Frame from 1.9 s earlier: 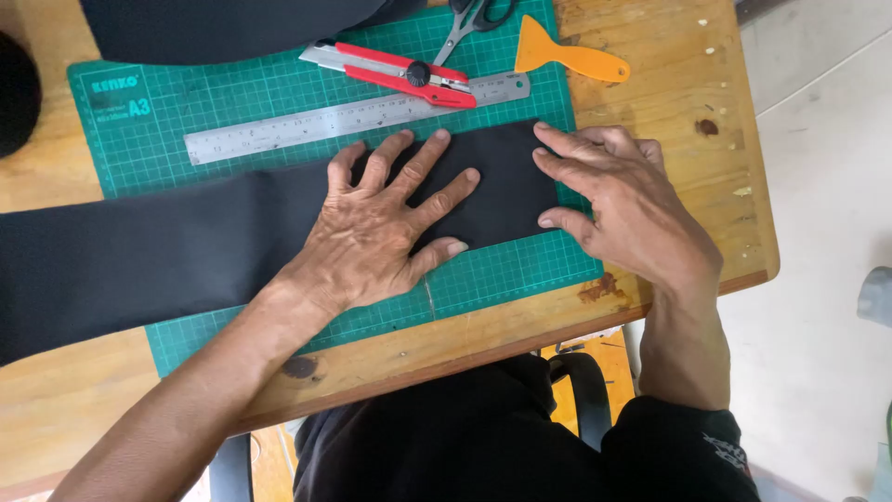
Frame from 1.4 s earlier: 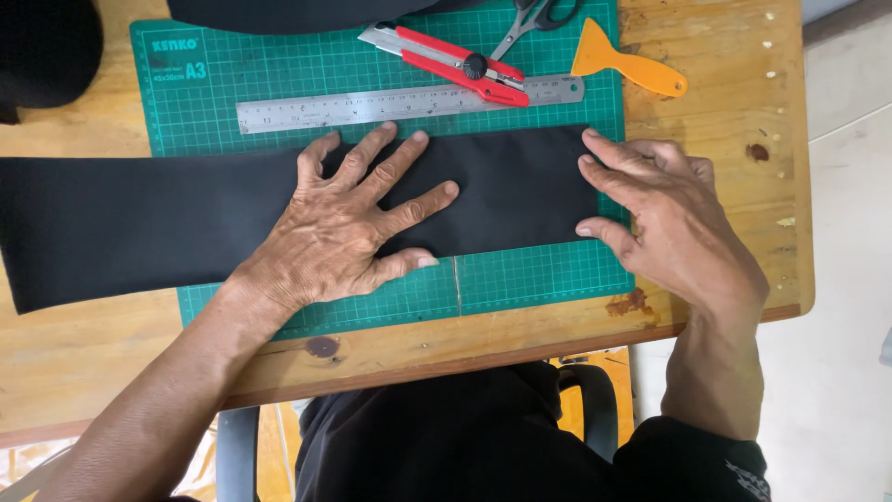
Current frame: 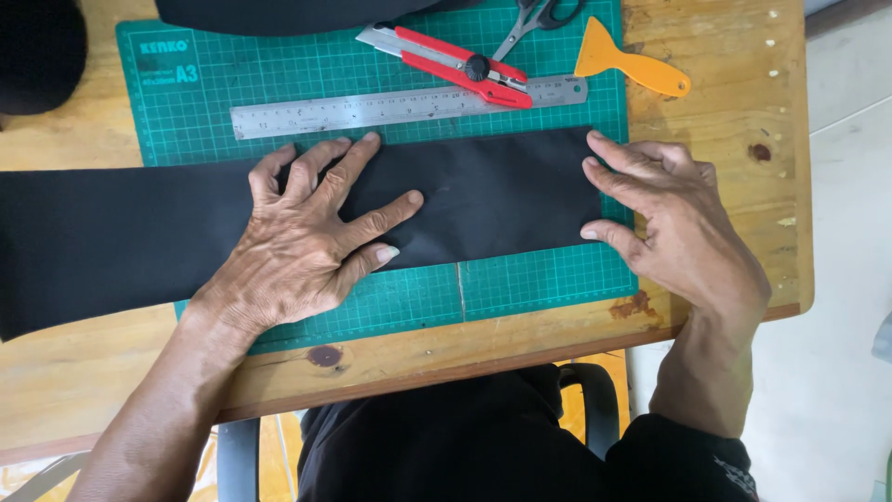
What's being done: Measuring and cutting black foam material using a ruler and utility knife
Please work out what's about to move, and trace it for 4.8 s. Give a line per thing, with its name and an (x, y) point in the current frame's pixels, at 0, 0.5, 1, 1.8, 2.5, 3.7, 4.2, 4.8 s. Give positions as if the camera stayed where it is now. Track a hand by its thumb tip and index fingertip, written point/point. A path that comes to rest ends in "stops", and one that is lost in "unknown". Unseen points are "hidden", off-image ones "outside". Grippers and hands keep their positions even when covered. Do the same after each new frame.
left hand: (392, 252)/(417, 201) (391, 256)/(416, 202) (386, 263)/(426, 229) (388, 265)/(428, 227) (375, 261)/(401, 211) (345, 267)/(353, 255) (346, 277)/(352, 257) (342, 274)/(348, 254)

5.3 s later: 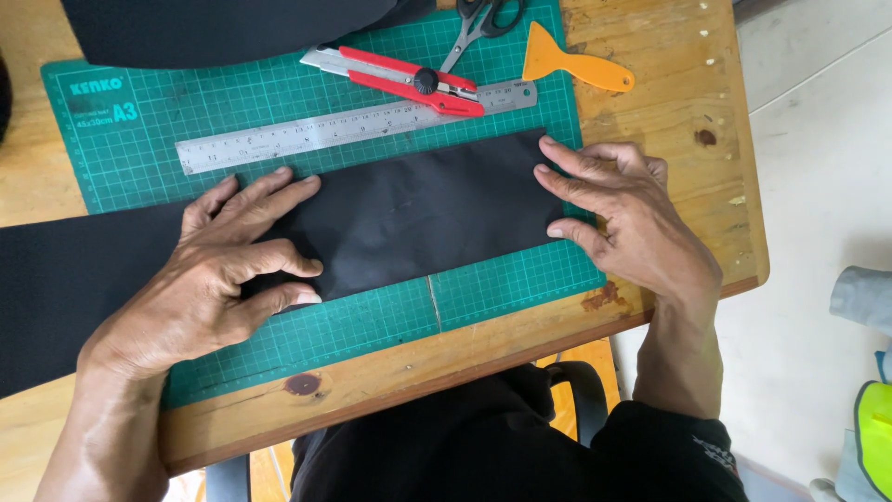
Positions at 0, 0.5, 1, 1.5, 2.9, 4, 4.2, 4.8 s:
left hand: (308, 303)/(315, 281) (309, 303)/(315, 281) (307, 297)/(316, 282) (303, 298)/(313, 280) (305, 283)/(287, 266) stops
right hand: (550, 232)/(536, 176) (549, 230)/(534, 176) (549, 232)/(536, 176) (548, 232)/(531, 176) (546, 232)/(530, 178) (394, 123)/(358, 105) (387, 139)/(362, 119) (385, 146)/(359, 112)

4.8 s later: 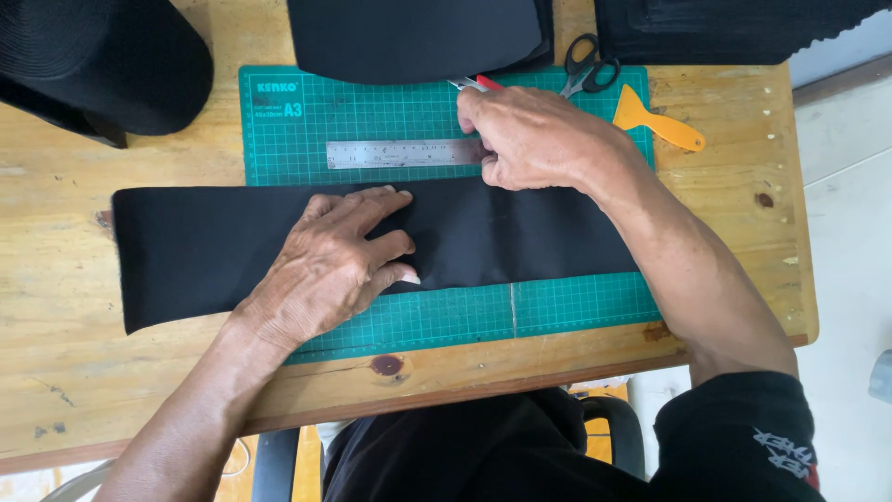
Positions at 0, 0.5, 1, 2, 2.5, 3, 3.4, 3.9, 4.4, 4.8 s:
red utility knife: (516, 103) (515, 104) (518, 104) (519, 109) (537, 105) (561, 106) (618, 106) (640, 114) stops
black-handled scissors: (581, 77) (581, 77) (581, 77) (581, 77) (585, 78) (593, 81) (598, 93) stops
right hand: (495, 165)/(478, 135) (495, 166)/(479, 134) (492, 167)/(475, 134) (495, 146)/(484, 136) (513, 156)/(512, 136) (590, 124)/(577, 108) (649, 130)/(638, 108) (567, 162)/(575, 145) (526, 168)/(518, 129) (530, 170)/(513, 133)

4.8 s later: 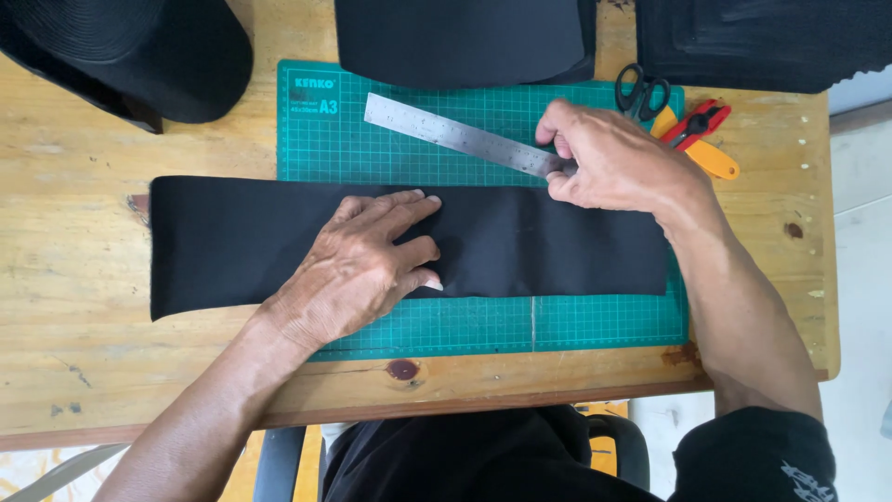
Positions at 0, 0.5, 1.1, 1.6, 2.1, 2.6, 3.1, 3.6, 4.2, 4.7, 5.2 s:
steel ruler: (510, 153) (504, 149) (470, 273) (474, 275) (476, 278) (433, 263) (425, 262) (426, 262) (428, 255) (427, 243) (428, 242)
left hand: (437, 276)/(426, 259) (436, 277)/(426, 260) (431, 276)/(426, 260) (435, 278)/(427, 260) (496, 313)/(481, 214) (450, 284)/(438, 204) (426, 270)/(424, 198) (429, 270)/(425, 190) (430, 262)/(428, 181) (429, 242)/(430, 178) (433, 259)/(432, 178)
right hand: (561, 184)/(546, 145) (555, 142)/(550, 152) (509, 315)/(481, 272) (518, 264)/(488, 236) (503, 274)/(488, 235) (500, 280)/(491, 242) (488, 288)/(490, 242) (487, 288)/(490, 243) (489, 288)/(492, 241) (488, 289)/(492, 242) (479, 299)/(491, 238)

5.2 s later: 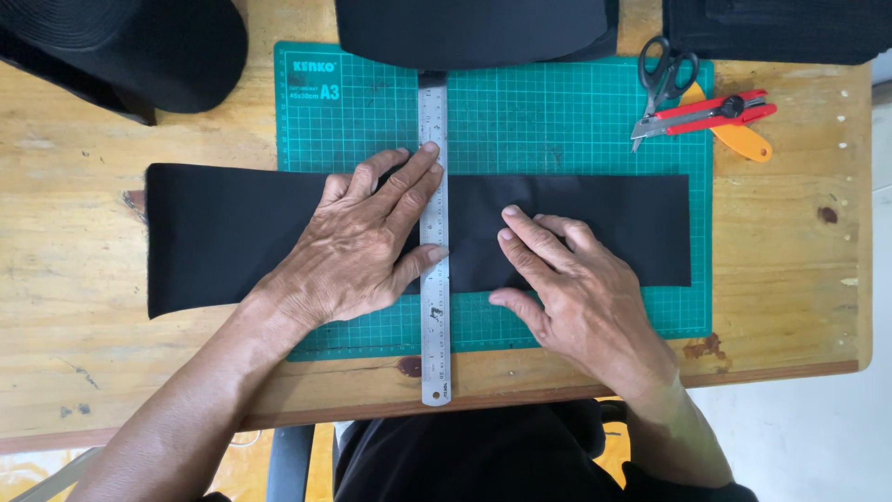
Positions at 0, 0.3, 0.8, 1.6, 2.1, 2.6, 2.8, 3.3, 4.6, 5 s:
left hand: (440, 253)/(437, 167) (438, 286)/(435, 168) stops
right hand: (488, 294)/(501, 230) (456, 364)/(504, 233) (423, 365)/(502, 234) stops

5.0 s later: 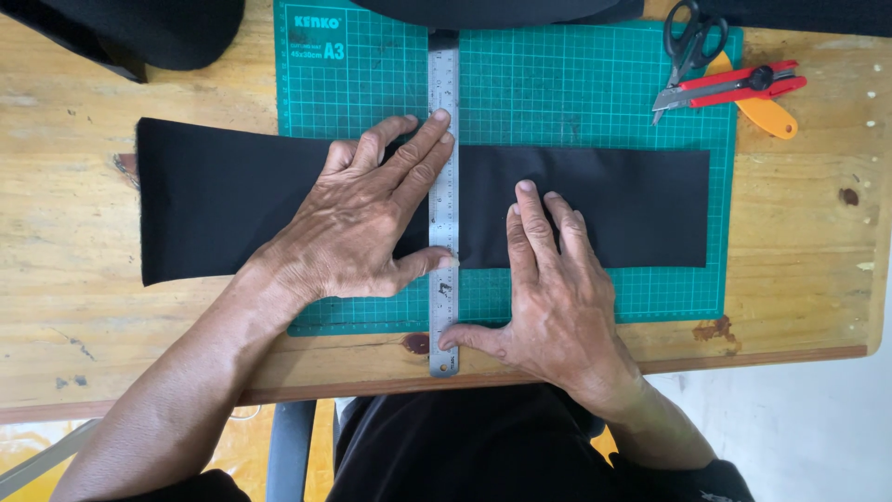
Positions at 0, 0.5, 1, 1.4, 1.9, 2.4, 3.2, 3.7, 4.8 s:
left hand: (448, 262)/(449, 137) (447, 263)/(449, 137) (446, 262)/(449, 137) (448, 263)/(449, 136) (446, 264)/(449, 137) (449, 267)/(450, 137) (449, 279)/(450, 137) (442, 284)/(444, 165) (445, 262)/(450, 175)
right hand: (434, 342)/(515, 205) (435, 342)/(516, 204) (437, 343)/(517, 206) (434, 344)/(516, 205) (435, 343)/(516, 207) (433, 345)/(515, 206) (436, 352)/(516, 207) (437, 351)/(516, 207) (719, 117)/(716, 92)

